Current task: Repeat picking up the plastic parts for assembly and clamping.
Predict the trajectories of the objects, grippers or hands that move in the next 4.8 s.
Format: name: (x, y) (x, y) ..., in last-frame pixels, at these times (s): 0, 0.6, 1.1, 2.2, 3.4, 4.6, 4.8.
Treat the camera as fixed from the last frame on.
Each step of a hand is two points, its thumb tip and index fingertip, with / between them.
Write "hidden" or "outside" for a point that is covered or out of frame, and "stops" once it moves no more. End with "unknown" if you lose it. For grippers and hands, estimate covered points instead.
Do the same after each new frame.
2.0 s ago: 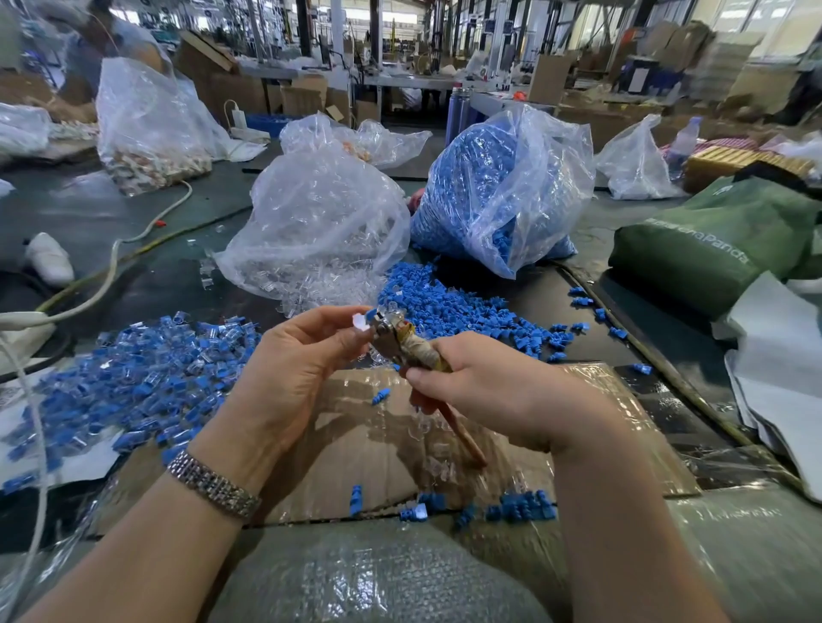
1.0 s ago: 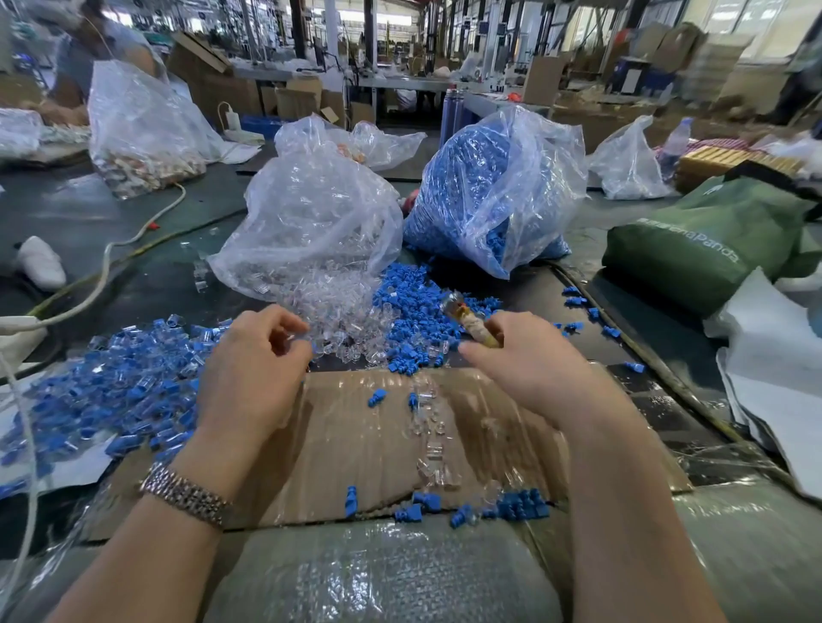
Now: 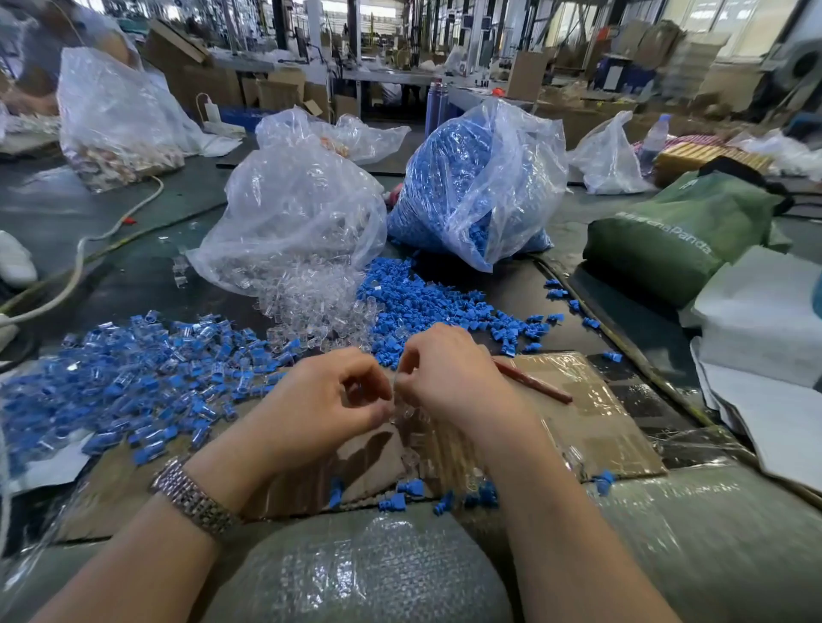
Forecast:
pliers with taped handle: (498, 365) hidden hidden hidden (399, 341) (469, 351) (469, 353)
small blue plastic part: hidden hidden hidden (370, 339) (342, 303) (294, 343) (293, 345)
small clear plastic cover: hidden (379, 366) (367, 350) (370, 345) (346, 312) hidden hidden
left hand: (394, 410)/(391, 400) (371, 372)/(376, 362) (360, 353)/(374, 352) (364, 350)/(378, 336) (336, 318)/(340, 300) (294, 347)/(293, 351) (277, 354)/(282, 360)
right hand: (395, 372)/(403, 372) (407, 322)/(402, 324) (392, 333)/(390, 334) (376, 337)/(376, 335) (390, 361)/(406, 388) (449, 362)/(484, 366) (439, 365)/(478, 365)

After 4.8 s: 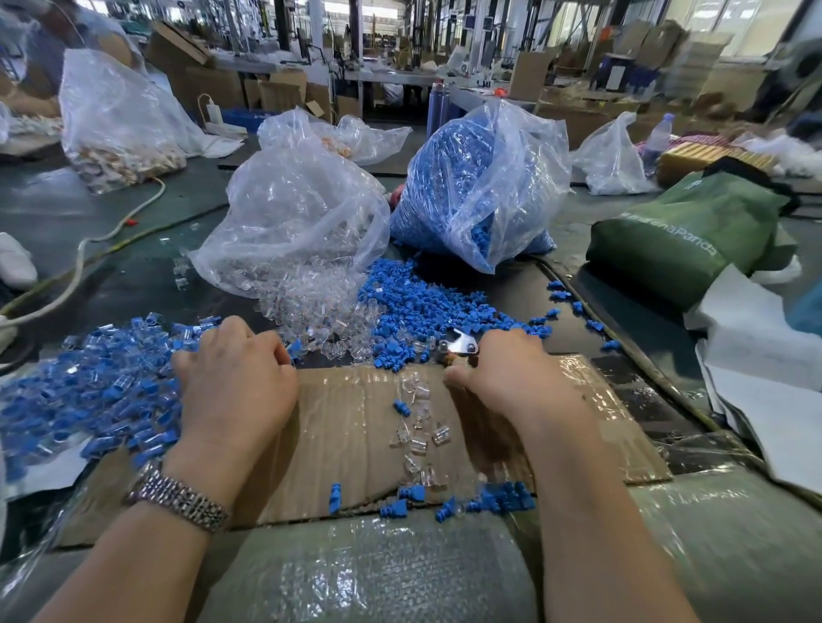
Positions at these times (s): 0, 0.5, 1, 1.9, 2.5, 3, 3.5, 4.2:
pliers with taped handle: (473, 357) (502, 366) hidden hidden hidden (469, 365) (457, 347) (407, 352)
small blue plastic part: hidden hidden hidden (385, 329) (378, 340) (370, 334) (349, 313) (355, 321)
small clear plastic cover: hidden hidden hidden (372, 345) (376, 346) (373, 341) (354, 320) (350, 330)
left hand: (278, 357)/(284, 364) (380, 372)/(405, 333) (415, 402)/(432, 376) (365, 349)/(381, 337) (375, 361)/(384, 340) (361, 353)/(371, 336) (344, 338)/(350, 318) (351, 338)/(357, 319)
right hand: (442, 369)/(481, 369) (394, 392)/(401, 393) (430, 355)/(429, 372) (396, 328)/(394, 328) (387, 339)/(388, 340) (453, 386)/(488, 372) (455, 362)/(468, 378) (392, 370)/(415, 397)

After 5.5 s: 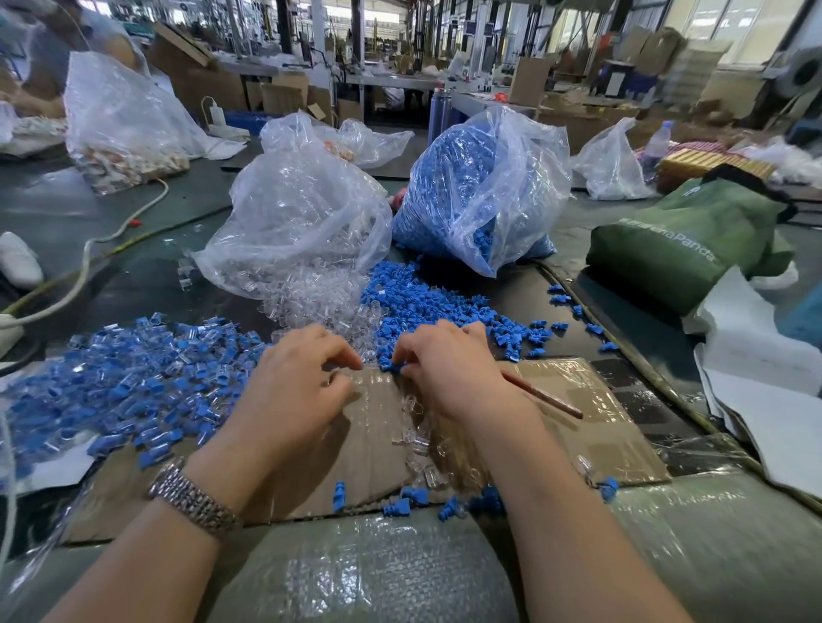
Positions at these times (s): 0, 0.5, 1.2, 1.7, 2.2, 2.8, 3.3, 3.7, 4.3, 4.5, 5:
pliers with taped handle: (506, 374) (506, 374) (506, 374) (506, 374) (506, 374) (461, 348) (415, 350) (411, 350) (405, 352) (424, 339) (473, 367)
small blue plastic part: hidden hidden (385, 353) (378, 343) (380, 340) (364, 325) (358, 313) (361, 314) (361, 318) (341, 306) hidden
small clear plastic cover: hidden hidden (379, 348) (380, 350) (381, 347) (369, 329) (362, 324) (364, 322) (366, 323) (345, 312) hidden
left hand: (350, 369)/(362, 368) (414, 412)/(424, 403) (372, 349)/(387, 351) (370, 360)/(382, 346) (369, 359)/(382, 345) (356, 343)/(364, 323) (352, 328)/(357, 307) (356, 329)/(361, 307) (357, 334)/(362, 311) (341, 322)/(342, 302) (350, 362)/(363, 335)
right hand: (401, 362)/(390, 358) (426, 343)/(421, 346) (385, 343)/(385, 344) (383, 341)/(382, 340) (383, 338)/(382, 332) (464, 375)/(470, 387) (401, 370)/(419, 390) (398, 372)/(412, 393) (381, 363)/(405, 393) (403, 352)/(416, 383) (459, 375)/(487, 374)

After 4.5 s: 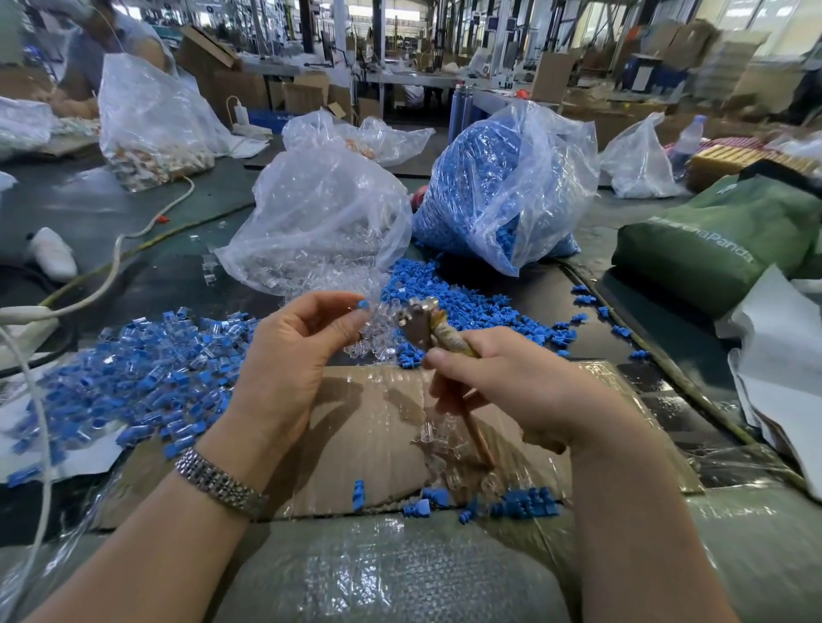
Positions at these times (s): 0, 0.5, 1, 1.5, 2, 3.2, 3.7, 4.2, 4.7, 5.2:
pliers with taped handle: (450, 339) (497, 369) (529, 370) (529, 370) (529, 370) hidden hidden (500, 365) (449, 346) (436, 356)
small blue plastic part: hidden hidden hidden hidden hidden (414, 352) (406, 347) (397, 336) (377, 309) (380, 319)
small clear plastic cover: hidden hidden hidden hidden hidden (405, 352) (409, 356) (399, 345) (382, 318) (386, 325)
left hand: (363, 320)/(365, 300) (370, 361)/(383, 334) (388, 378)/(413, 353) (400, 401)/(411, 396) (409, 425)/(420, 422) (411, 371)/(408, 356) (399, 358)/(407, 341) (389, 351)/(396, 334) (371, 325)/(374, 304) (381, 333)/(384, 317)
right hand: (426, 352)/(437, 384) (480, 376)/(509, 376) (429, 367)/(406, 353) (430, 395)/(429, 390) (422, 420)/(419, 413) (417, 351)/(419, 353) (434, 345)/(447, 327) (488, 384)/(515, 388) (446, 370)/(450, 396) (421, 376)/(438, 403)

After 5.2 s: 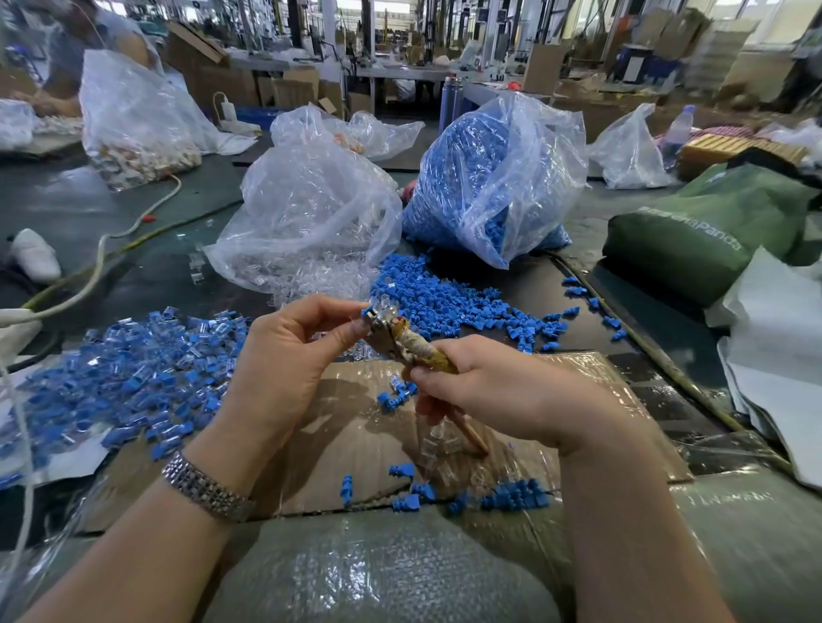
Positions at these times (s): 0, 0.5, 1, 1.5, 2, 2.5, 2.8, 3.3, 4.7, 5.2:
pliers with taped handle: (421, 349) (420, 347) (484, 348) (487, 382) hidden hidden hidden hidden hidden (486, 357)
small blue plastic part: (366, 313) (366, 311) (308, 341) hidden hidden hidden hidden hidden hidden hidden
small blue plastic part: hidden hidden hidden hidden hidden (423, 348) (417, 350) (416, 364) (404, 348) (401, 336)
small clear plastic cover: hidden hidden hidden hidden hidden (408, 361) (403, 362) (406, 370) (403, 352) (389, 337)
left hand: (366, 328)/(369, 311) (368, 324)/(369, 310) (289, 345)/(295, 346) (394, 375)/(408, 365) (432, 393)/(433, 375) (400, 354)/(404, 309) (390, 354)/(404, 324) (395, 366)/(411, 359) (394, 360)/(406, 344) (387, 347)/(402, 337)
right hand: (408, 370)/(426, 397) (403, 367)/(432, 394) (467, 365)/(498, 363) (430, 368)/(454, 365) (440, 378)/(439, 381) (433, 343)/(435, 346) (429, 350)/(419, 345) (424, 356)/(415, 357) (408, 344)/(410, 347) (447, 375)/(497, 348)

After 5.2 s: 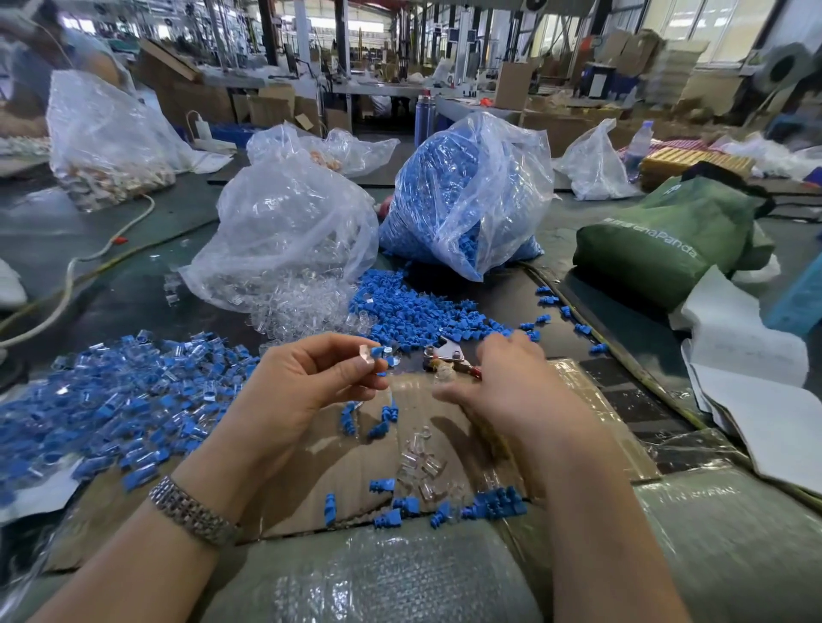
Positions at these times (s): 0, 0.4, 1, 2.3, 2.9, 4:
pliers with taped handle: (462, 369) (459, 374) (434, 336) (396, 358) (405, 363) (446, 380)
small blue plastic part: (378, 352) (377, 349) (340, 318) (341, 312) (357, 327) (284, 352)
small clear plastic cover: (366, 353) (366, 352) (345, 329) (347, 319) (363, 332) hidden
left hand: (365, 364)/(379, 353) (365, 363)/(377, 347) (329, 334)/(340, 316) (336, 325)/(344, 306) (353, 344)/(360, 323) (293, 350)/(286, 344)
right hand: (425, 388)/(473, 359) (450, 395)/(488, 399) (427, 374)/(419, 374) (392, 392)/(408, 407) (382, 378)/(411, 409) (429, 393)/(461, 375)

